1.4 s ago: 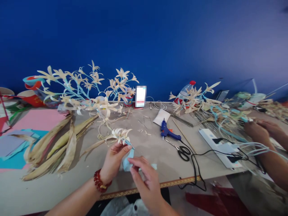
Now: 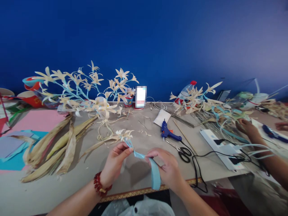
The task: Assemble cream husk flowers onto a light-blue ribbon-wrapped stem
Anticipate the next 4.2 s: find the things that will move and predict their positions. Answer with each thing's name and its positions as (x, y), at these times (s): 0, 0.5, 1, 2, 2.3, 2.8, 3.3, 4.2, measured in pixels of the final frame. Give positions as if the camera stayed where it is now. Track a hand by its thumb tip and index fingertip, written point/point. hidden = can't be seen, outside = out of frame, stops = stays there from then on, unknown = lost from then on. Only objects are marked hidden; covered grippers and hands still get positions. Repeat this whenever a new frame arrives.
cream husk flower sprig with blue stem: (126, 139) (126, 138) (130, 138) (129, 140) (129, 140) (130, 140) (133, 138) (135, 139)
light-blue ribbon strip: (154, 170) (157, 152) (146, 150) (146, 155) (147, 155) (147, 156) (147, 154) (148, 162)
right hand: (148, 158)/(147, 159) (172, 149)/(168, 152) (147, 157)/(145, 144) (140, 153)/(140, 154) (138, 154)/(138, 155) (138, 154)/(136, 154) (139, 152)/(138, 153) (139, 154)/(139, 155)

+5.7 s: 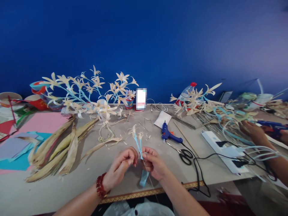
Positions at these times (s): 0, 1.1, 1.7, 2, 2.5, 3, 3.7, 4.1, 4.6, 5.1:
cream husk flower sprig with blue stem: (138, 142) (131, 142) (128, 145) (127, 144) (128, 145) (129, 144) (131, 142) stops
light-blue ribbon strip: (144, 177) (148, 177) (137, 162) (137, 160) (151, 169) (143, 176) (143, 183) (146, 178) (146, 181) (145, 184)
left hand: (133, 156)/(133, 165) (135, 155)/(135, 152) (133, 153)/(134, 156) (132, 154)/(134, 156) (133, 154)/(134, 155) (133, 156)/(134, 159) (133, 156)/(136, 149) (135, 155)/(136, 150) (134, 155)/(136, 151) (135, 155)/(137, 154)
right hand: (142, 155)/(143, 155) (139, 159)/(139, 160) (142, 167)/(138, 169) (143, 165)/(140, 167) (141, 161)/(143, 164) (138, 163)/(142, 163) (139, 160)/(144, 162) (141, 160)/(142, 163) (141, 160)/(142, 163) (140, 158)/(143, 159)

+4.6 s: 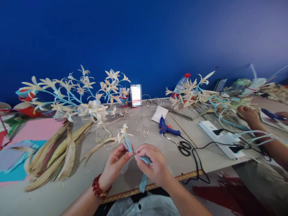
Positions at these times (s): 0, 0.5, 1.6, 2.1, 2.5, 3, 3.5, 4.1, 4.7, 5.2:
cream husk flower sprig with blue stem: (125, 139) (126, 139) (117, 139) (117, 137) stops
light-blue ribbon strip: (144, 178) (144, 181) (120, 173) (119, 176) (118, 177) (117, 177) (118, 177) (121, 173) (122, 166) (117, 179)
right hand: (138, 158)/(138, 161) (137, 156)/(140, 156) (147, 149)/(145, 150) (134, 155)/(130, 156) (135, 156)/(130, 155) (132, 153)/(133, 153) (132, 154)/(133, 156) (132, 122)/(133, 125) (127, 110)/(128, 107) (134, 141)/(138, 137)

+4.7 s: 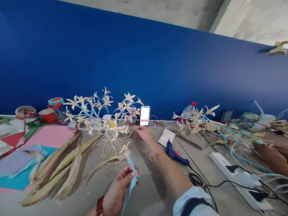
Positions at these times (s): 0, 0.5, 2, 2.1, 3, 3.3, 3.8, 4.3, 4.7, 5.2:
cream husk flower sprig with blue stem: (127, 154) (129, 156) (132, 157) (132, 157) (132, 156) (133, 157) (134, 157) (136, 158) (132, 156) (131, 160)
light-blue ribbon strip: (129, 192) (124, 207) (128, 206) stops
small cream husk flower: hidden (144, 160) (142, 164) (142, 164) (139, 162) (139, 162) (139, 162) (140, 162) (136, 158) (133, 161)
left hand: (136, 172)/(137, 172) (138, 172)/(138, 171) (139, 175)/(140, 172) (139, 174)/(139, 172) (139, 174)/(137, 173) (139, 175)/(138, 172) (141, 176)/(141, 169) (141, 176)/(141, 168) (138, 172)/(137, 168) (138, 174)/(137, 172)
right hand: (135, 128)/(136, 126) (145, 164)/(149, 160) (143, 169)/(146, 165) (143, 169)/(146, 164) (141, 169)/(143, 167) (140, 170)/(142, 167) (141, 172)/(143, 167) (141, 172)/(143, 166) (142, 175)/(142, 177) (140, 176)/(142, 181)

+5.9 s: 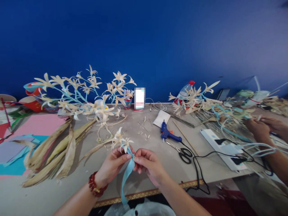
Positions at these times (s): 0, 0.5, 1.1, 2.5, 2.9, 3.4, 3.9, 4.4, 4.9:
light-blue ribbon strip: (124, 180) (124, 179) (124, 177) (125, 173) (124, 175) (122, 178) stops
blue hot glue gun: (167, 133) (167, 133) (167, 133) (173, 127) (179, 131) (159, 161) stops
right hand: (134, 157)/(137, 160) (134, 157)/(136, 160) (156, 146)/(154, 142) (176, 130)/(172, 129) (175, 139)/(172, 138) (160, 171)/(159, 170) (160, 170)/(162, 169) (161, 170)/(162, 170) (160, 171)/(164, 172)

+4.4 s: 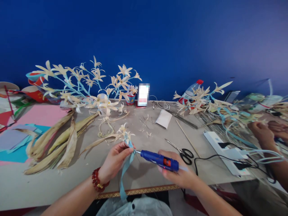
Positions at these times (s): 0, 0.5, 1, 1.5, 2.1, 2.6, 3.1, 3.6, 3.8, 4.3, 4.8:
cream husk flower sprig with blue stem: (126, 136) (125, 136) (125, 135) (125, 135) (125, 135) (124, 136) (123, 136) (124, 136) (123, 136) (125, 140) (126, 143)
light-blue ribbon strip: (122, 175) (123, 175) (122, 174) (122, 174) (124, 174) (123, 174) (122, 175) (121, 181) (120, 178) (126, 174) (131, 175)
blue hot glue gun: (161, 160) (162, 162) (161, 162) (162, 164) (163, 163) (171, 130) (167, 131) stops
left hand: (133, 149)/(133, 147) (133, 148)/(133, 146) (133, 148)/(133, 146) (132, 148)/(132, 145) (132, 147)/(132, 145) (132, 148)/(132, 145) (131, 147)/(131, 145) (131, 146)/(132, 145) (131, 147)/(132, 145) (133, 150)/(134, 148) (135, 153)/(135, 152)
right hand: (162, 170)/(164, 170) (162, 171)/(166, 172) (161, 172)/(166, 172) (162, 173)/(165, 173) (161, 173)/(162, 169) (174, 135)/(173, 130) (169, 136)/(169, 127) (127, 159)/(124, 159) (127, 161)/(127, 163) (140, 161)/(136, 163) (144, 152)/(146, 153)

